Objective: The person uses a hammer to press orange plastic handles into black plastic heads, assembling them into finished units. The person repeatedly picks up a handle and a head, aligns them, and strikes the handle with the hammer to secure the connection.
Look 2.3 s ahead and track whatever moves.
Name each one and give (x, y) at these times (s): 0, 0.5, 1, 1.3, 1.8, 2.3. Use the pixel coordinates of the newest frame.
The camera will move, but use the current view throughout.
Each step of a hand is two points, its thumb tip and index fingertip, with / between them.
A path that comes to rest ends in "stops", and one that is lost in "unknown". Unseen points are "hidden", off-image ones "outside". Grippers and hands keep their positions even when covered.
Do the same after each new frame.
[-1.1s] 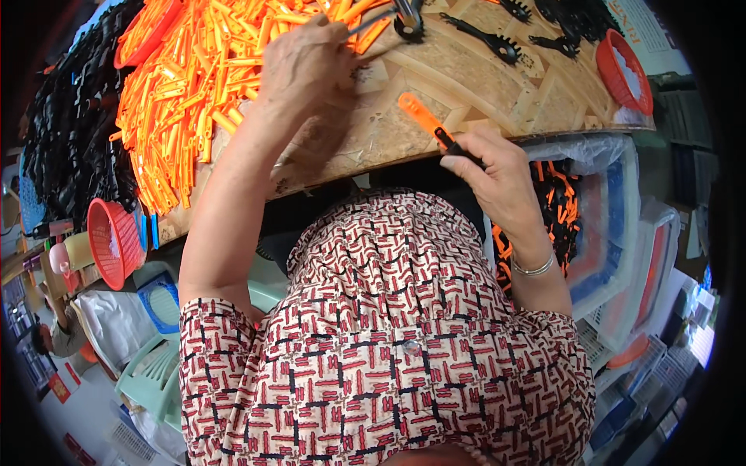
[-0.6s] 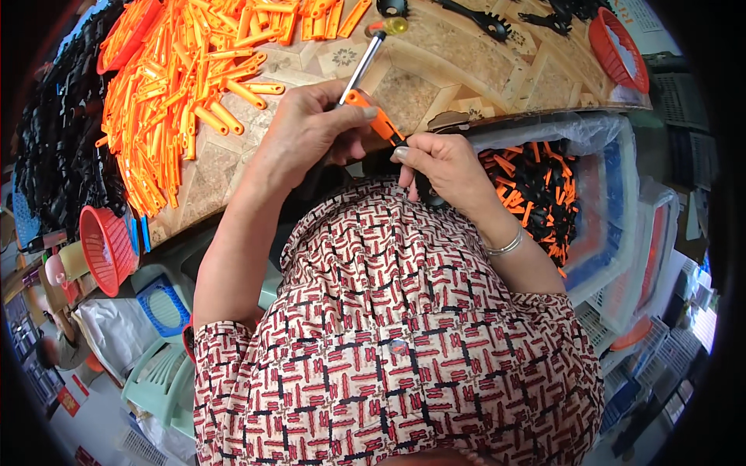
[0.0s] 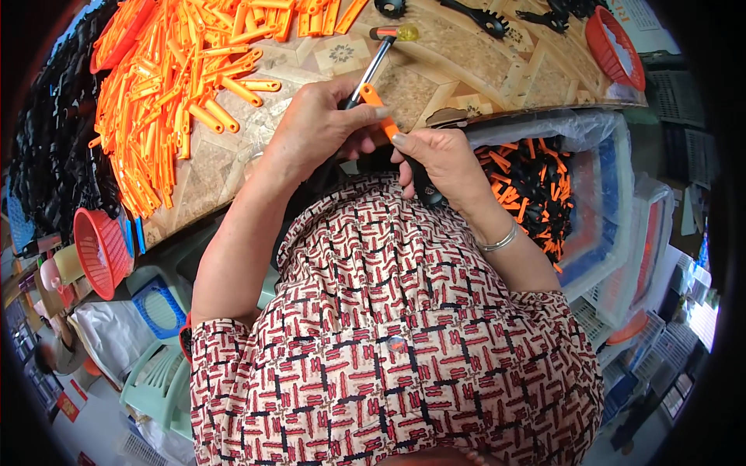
small hammer with metal shaft: (366, 77) (318, 102) (332, 137) (327, 130) (313, 126) (249, 98)
black utensil with orange handle: (397, 139) (400, 139) (401, 139) (401, 138) (445, 154) hidden
left hand: (386, 110)/(380, 110) (309, 146)/(306, 107) (302, 177)/(304, 139) (303, 172)/(303, 135) (297, 163)/(291, 120) (257, 138)/(258, 118)
right hand: (396, 136)/(396, 164) (402, 133)/(402, 162) (400, 134)/(398, 159) (401, 133)/(399, 158) (446, 154)/(452, 177) outside

